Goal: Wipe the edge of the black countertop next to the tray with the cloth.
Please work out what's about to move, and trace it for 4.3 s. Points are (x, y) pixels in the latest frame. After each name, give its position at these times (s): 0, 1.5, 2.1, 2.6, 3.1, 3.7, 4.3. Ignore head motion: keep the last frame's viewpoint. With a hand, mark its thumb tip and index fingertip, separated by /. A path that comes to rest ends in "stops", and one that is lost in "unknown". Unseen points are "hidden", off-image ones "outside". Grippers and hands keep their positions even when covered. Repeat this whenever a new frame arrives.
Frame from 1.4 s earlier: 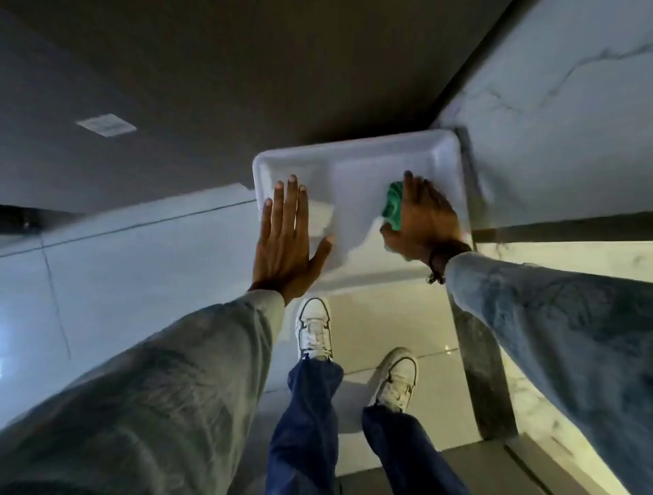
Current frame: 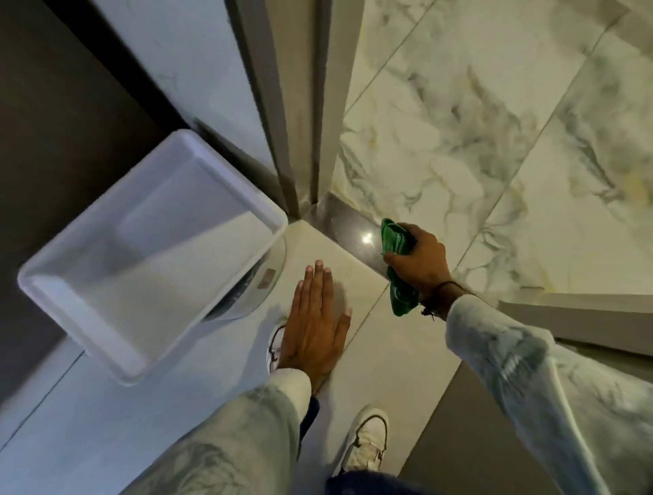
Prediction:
green cloth: (399, 265) (333, 225) (365, 219) (387, 233) (397, 253) (444, 298) (393, 254)
left hand: (348, 308)/(326, 269) (320, 269)/(303, 249) (318, 269)/(301, 249) (335, 263)/(314, 245) (342, 263)/(323, 245) stops
right hand: (385, 258)/(395, 229) (333, 232)/(337, 213) (358, 217)/(370, 205) (379, 231)/(393, 222) (390, 257)/(402, 244) (441, 297)/(457, 291) (389, 254)/(392, 242)

